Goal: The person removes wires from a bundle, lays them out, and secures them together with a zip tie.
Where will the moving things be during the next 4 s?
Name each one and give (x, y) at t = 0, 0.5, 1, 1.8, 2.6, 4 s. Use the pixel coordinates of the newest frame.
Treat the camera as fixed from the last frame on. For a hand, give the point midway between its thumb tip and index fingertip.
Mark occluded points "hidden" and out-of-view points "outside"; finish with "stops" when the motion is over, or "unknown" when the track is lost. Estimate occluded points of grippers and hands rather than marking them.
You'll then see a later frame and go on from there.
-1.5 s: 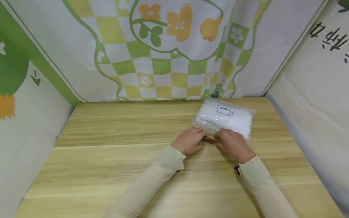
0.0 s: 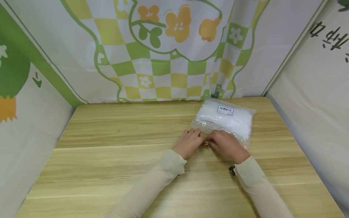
bundle of multicolored wires: (206, 143) (201, 143) (195, 145) (187, 152) (175, 155) (155, 154)
left hand: (197, 140) (194, 141) (187, 148) (179, 154) (168, 156) (151, 158)
right hand: (202, 142) (198, 141) (189, 142) (185, 147) (191, 147) (205, 142)

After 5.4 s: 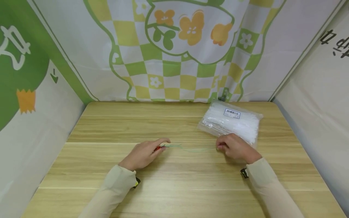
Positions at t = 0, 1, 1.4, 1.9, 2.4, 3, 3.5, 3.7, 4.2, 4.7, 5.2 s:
bundle of multicolored wires: (159, 148) (160, 147) (158, 145) (157, 144) (158, 146) (154, 152) (150, 152) (149, 152) (146, 153) (144, 153) (139, 153)
green wire: (191, 148) (186, 145) (188, 144) (190, 143) (190, 143) (188, 148) (187, 148) (187, 149) (186, 151) (183, 152) (188, 147)
left hand: (164, 145) (159, 148) (158, 145) (155, 147) (153, 149) (149, 155) (145, 155) (143, 155) (142, 156) (140, 156) (136, 156)
right hand: (214, 147) (215, 143) (217, 142) (217, 141) (218, 140) (218, 143) (218, 144) (219, 144) (220, 146) (215, 147) (215, 146)

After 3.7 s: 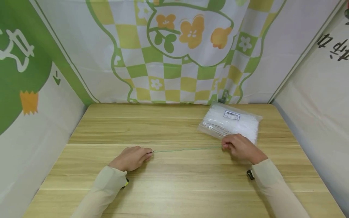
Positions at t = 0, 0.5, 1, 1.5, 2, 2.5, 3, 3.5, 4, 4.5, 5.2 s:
bundle of multicolored wires: (149, 153) (147, 154) (144, 154) (140, 154) (147, 155) (156, 156) (166, 154) (175, 151) (178, 153) (183, 152) (180, 151)
green wire: (187, 150) (186, 152) (184, 153) (188, 148) (189, 162) stops
left hand: (144, 156) (143, 157) (141, 157) (137, 157) (144, 158) (153, 159) (162, 156) (171, 153) (176, 154) (179, 155) (176, 153)
right hand: (219, 145) (220, 147) (215, 148) (215, 148) (212, 149) (210, 145) (202, 147) (186, 149) (178, 152) (185, 149) (185, 150)

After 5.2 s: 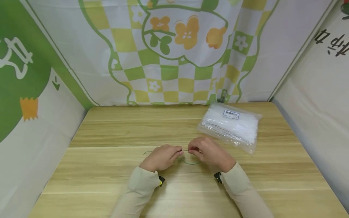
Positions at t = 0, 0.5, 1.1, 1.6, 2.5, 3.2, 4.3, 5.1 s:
bundle of multicolored wires: (179, 151) (175, 149) (171, 148) (172, 150) (171, 146) (167, 147) (156, 148) (153, 152)
brown wire: (185, 151) (187, 147) (189, 144) (190, 147) (188, 147) (188, 144) stops
left hand: (175, 154) (171, 152) (168, 151) (170, 153) (168, 148) (163, 145) (151, 148) (147, 151)
right hand: (184, 151) (193, 144) (199, 141) (197, 148) (198, 146) (205, 141) (212, 138) (212, 139)

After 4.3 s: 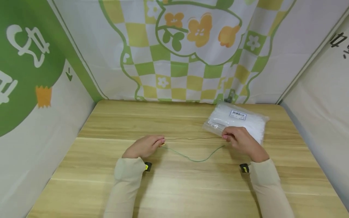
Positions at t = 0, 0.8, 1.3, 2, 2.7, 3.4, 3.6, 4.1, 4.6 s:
bundle of multicolored wires: (162, 144) (159, 146) (158, 149) (156, 150) (144, 145) (151, 151) stops
brown wire: (193, 139) (192, 141) (192, 141) (192, 143) (191, 150) (188, 148) stops
left hand: (157, 143) (154, 146) (153, 148) (151, 150) (142, 148) (149, 154) (148, 153) (146, 150) (145, 151)
right hand: (218, 137) (218, 138) (219, 138) (222, 138) (224, 143) (217, 146) stops

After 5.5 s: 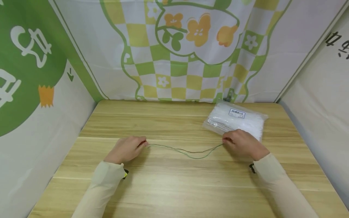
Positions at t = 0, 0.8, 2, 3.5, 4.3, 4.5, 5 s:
bundle of multicolored wires: (143, 142) (150, 142) (178, 144) (185, 150) (186, 151) (181, 150) (179, 149)
left hand: (142, 145) (148, 145) (175, 148) (184, 152) (181, 154) (177, 154) (175, 152)
right hand: (218, 142) (213, 142) (188, 146) (182, 149) (190, 148) (196, 145) (195, 145)

